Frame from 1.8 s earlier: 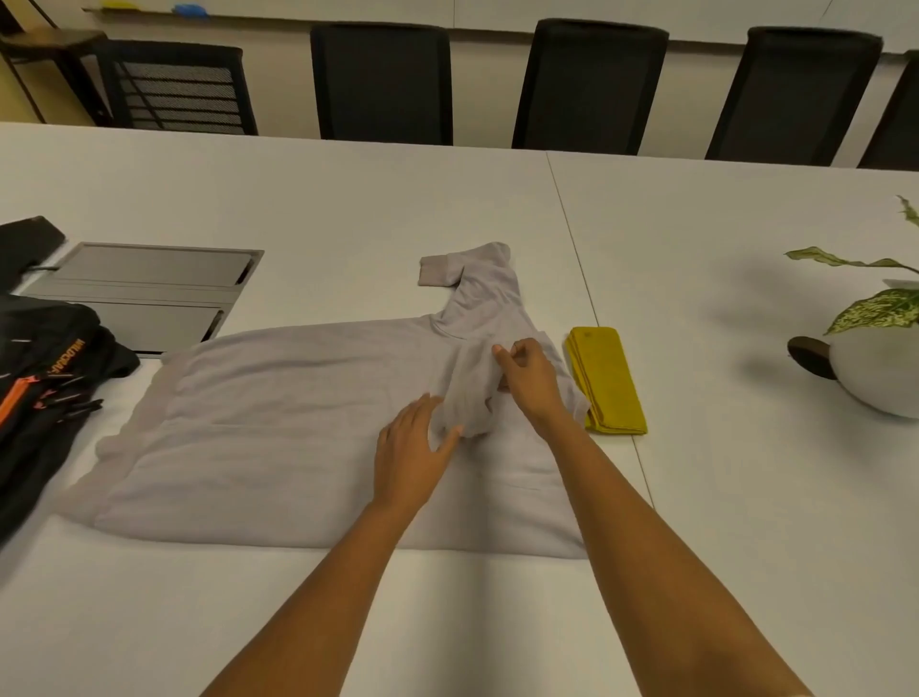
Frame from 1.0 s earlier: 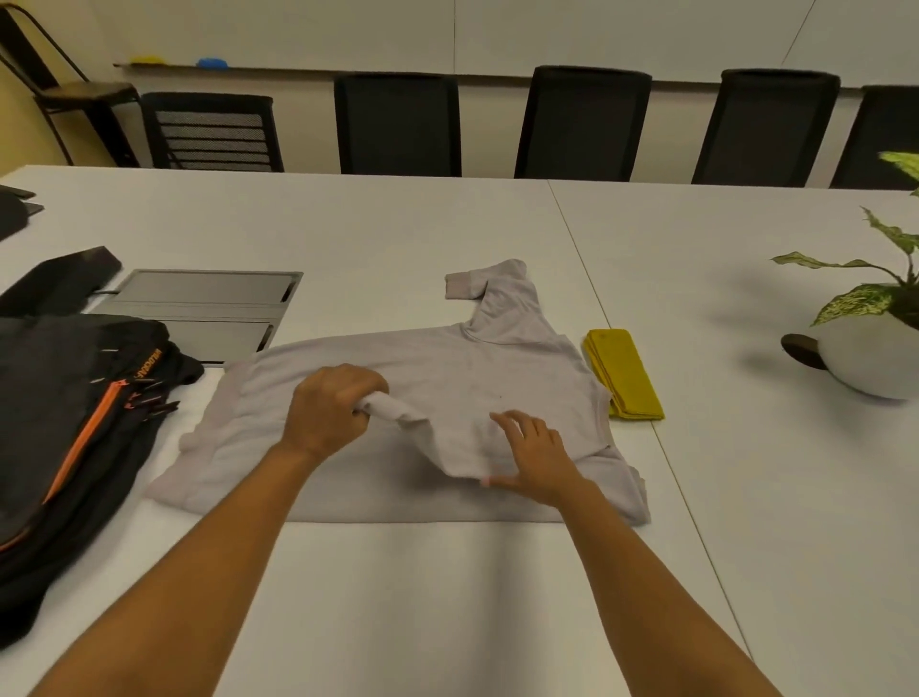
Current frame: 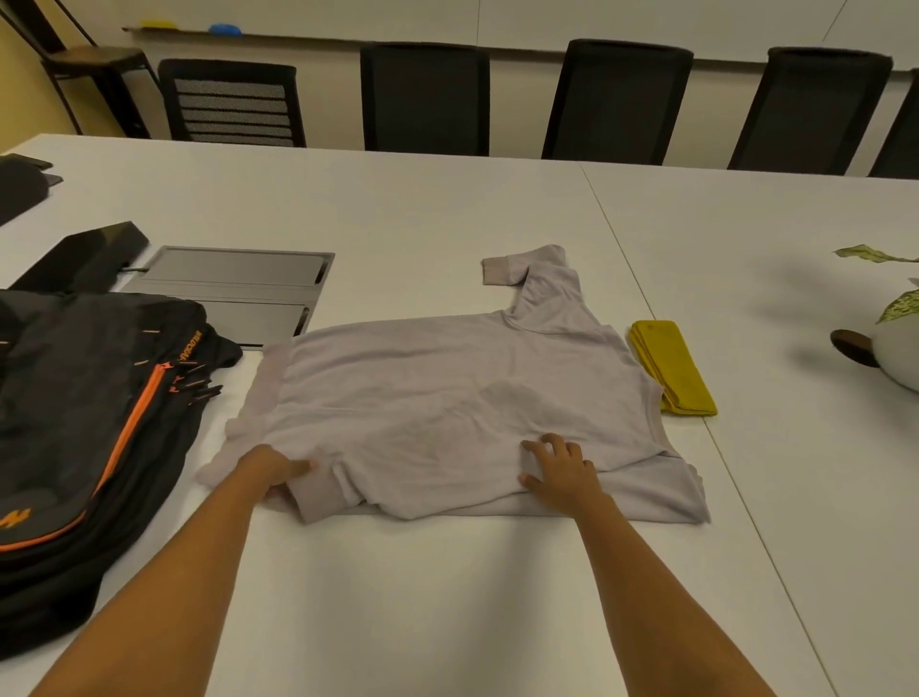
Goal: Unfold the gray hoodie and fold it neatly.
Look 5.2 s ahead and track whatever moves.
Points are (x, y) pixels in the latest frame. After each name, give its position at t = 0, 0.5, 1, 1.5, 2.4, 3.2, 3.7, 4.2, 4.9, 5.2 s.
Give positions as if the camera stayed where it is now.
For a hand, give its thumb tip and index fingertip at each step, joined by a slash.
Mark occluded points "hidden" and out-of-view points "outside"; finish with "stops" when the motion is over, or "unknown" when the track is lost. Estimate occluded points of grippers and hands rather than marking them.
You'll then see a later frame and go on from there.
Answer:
gray hoodie: (462, 412) (463, 410) (460, 410) (464, 411) (478, 411) (487, 417) (487, 416) (478, 414) (468, 414) (460, 416)
left hand: (321, 456)/(287, 470) (270, 403)/(247, 401) (355, 415)/(352, 408) (516, 373)/(504, 368) (519, 386)/(510, 373) (577, 478)/(589, 471) (575, 458)/(565, 458) (451, 480)/(434, 456) (301, 488)/(257, 480) (272, 463)/(254, 478)
right hand: (521, 474)/(526, 439) (524, 467)/(531, 449) (608, 446)/(602, 427) (634, 463)/(630, 459) (654, 468)/(643, 448) (691, 473)/(676, 464) (682, 495)/(670, 486) (569, 488)/(556, 474) (521, 470)/(520, 437) (507, 468)/(513, 438)

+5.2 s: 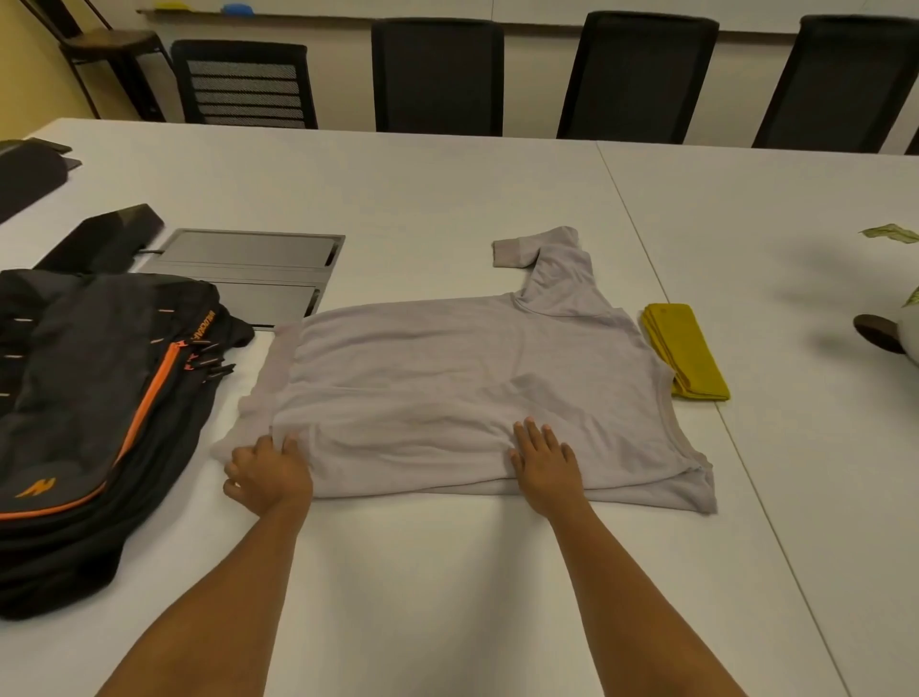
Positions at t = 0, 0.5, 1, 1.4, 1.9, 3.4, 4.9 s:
left hand: (283, 439)/(265, 453) (246, 440)/(232, 438) (402, 426)/(404, 415) (443, 433)/(427, 406) (557, 401)/(554, 369) (515, 383)/(502, 359) (497, 329)/(478, 315)
right hand: (513, 448)/(520, 419) (507, 453)/(523, 426) (510, 428)/(523, 425) (597, 448)/(606, 442) (694, 486)/(693, 467) (620, 389)/(614, 381) (529, 284)/(537, 261)

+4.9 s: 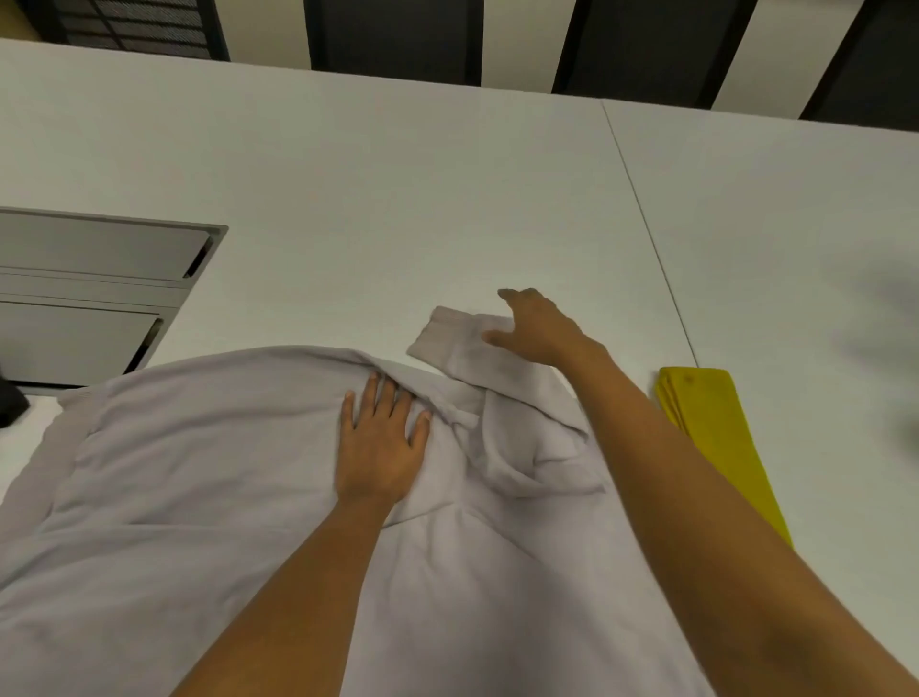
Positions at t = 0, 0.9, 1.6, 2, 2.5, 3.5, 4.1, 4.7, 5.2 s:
gray hoodie: (359, 525) (370, 575) (348, 612) (347, 581) (356, 572) (325, 628) (325, 652) (324, 628) (327, 632)
left hand: (423, 415)/(403, 375) (414, 467)/(401, 426) (299, 564)/(309, 548) (241, 463)/(255, 462) (207, 381)/(170, 410) (57, 537)/(38, 491) outside outside (176, 626)/(191, 599)
right hand: (483, 334)/(500, 291) (716, 277)/(722, 301) (574, 627)/(571, 606) (432, 511)/(453, 458) (492, 514)/(461, 483) (591, 523)/(571, 504) (530, 652)/(510, 574) (393, 598)/(398, 526) (483, 566)/(474, 537)

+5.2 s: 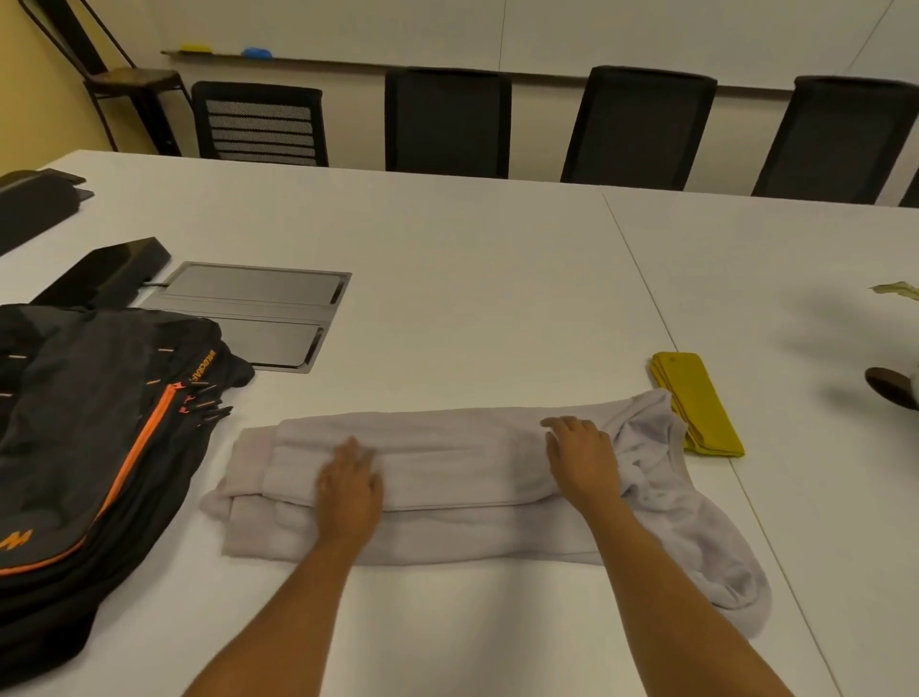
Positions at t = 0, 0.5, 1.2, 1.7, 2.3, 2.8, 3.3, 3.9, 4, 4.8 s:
gray hoodie: (462, 484) (475, 487) (513, 500) (514, 512) (506, 512) (480, 489) (466, 484) stops
left hand: (377, 478)/(374, 475) (545, 527)/(529, 493) (702, 563)/(694, 560) (639, 440)/(618, 416) (547, 378)/(544, 386) (320, 435)/(304, 434) (476, 445)/(472, 431) (460, 409)/(465, 395) (487, 428)/(486, 422) (483, 458)/(481, 453)
right hand: (553, 442)/(546, 429) (700, 526)/(722, 520) (759, 494)/(764, 503) (717, 442)/(725, 419) (670, 381)/(661, 364) (634, 439)/(626, 424) (613, 441)/(611, 418) (611, 404)/(592, 379) (600, 421)/(584, 400) (541, 469)/(546, 445)

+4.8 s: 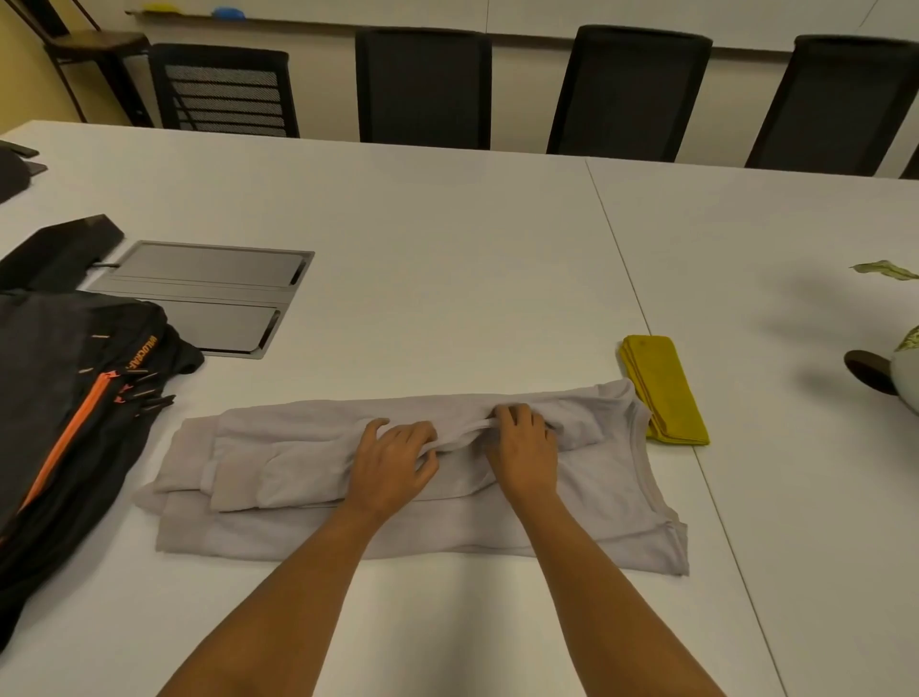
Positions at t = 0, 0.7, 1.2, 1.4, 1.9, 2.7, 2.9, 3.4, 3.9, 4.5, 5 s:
left hand: (428, 450)/(429, 444) (407, 515)/(417, 504) (574, 534)/(552, 504) (550, 542)/(560, 501) (579, 523)/(564, 519) (558, 439)/(542, 412) (551, 437)/(533, 407) (444, 437)/(430, 415) (290, 466)/(246, 452) (225, 410)/(214, 414) (240, 448)/(233, 424)
right hand: (495, 460)/(501, 434) (570, 531)/(532, 504) (610, 423)/(610, 392) (612, 419)/(604, 410) (660, 437)/(654, 438) (643, 381)/(640, 388) (655, 390)/(655, 389) (550, 428)/(543, 416) (496, 434)/(482, 413) (535, 408)/(520, 390) (529, 411)/(508, 381)

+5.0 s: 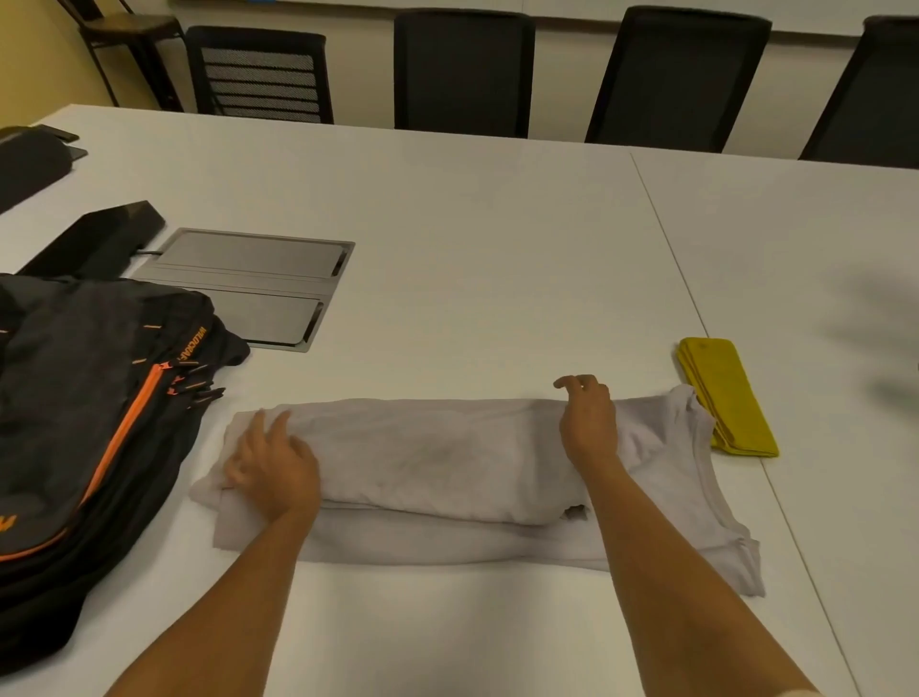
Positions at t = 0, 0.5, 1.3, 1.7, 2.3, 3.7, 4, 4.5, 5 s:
gray hoodie: (481, 481) (460, 482) (472, 481) (468, 482) (460, 483) (468, 480) stops
left hand: (293, 445)/(285, 420) (576, 535)/(596, 502) (570, 455)/(569, 447) (555, 458)/(549, 426) (599, 427)/(595, 415) (644, 451)/(620, 430) (642, 470)/(633, 441) (578, 445)/(560, 435) (479, 477)/(467, 457)
right hand: (588, 416)/(565, 383) (652, 414)/(663, 434) (636, 420)/(653, 396) (602, 411)/(623, 383) (690, 412)/(667, 377) (646, 383)/(682, 392) (674, 394)/(690, 387) (608, 430)/(614, 416) (576, 460)/(592, 453)

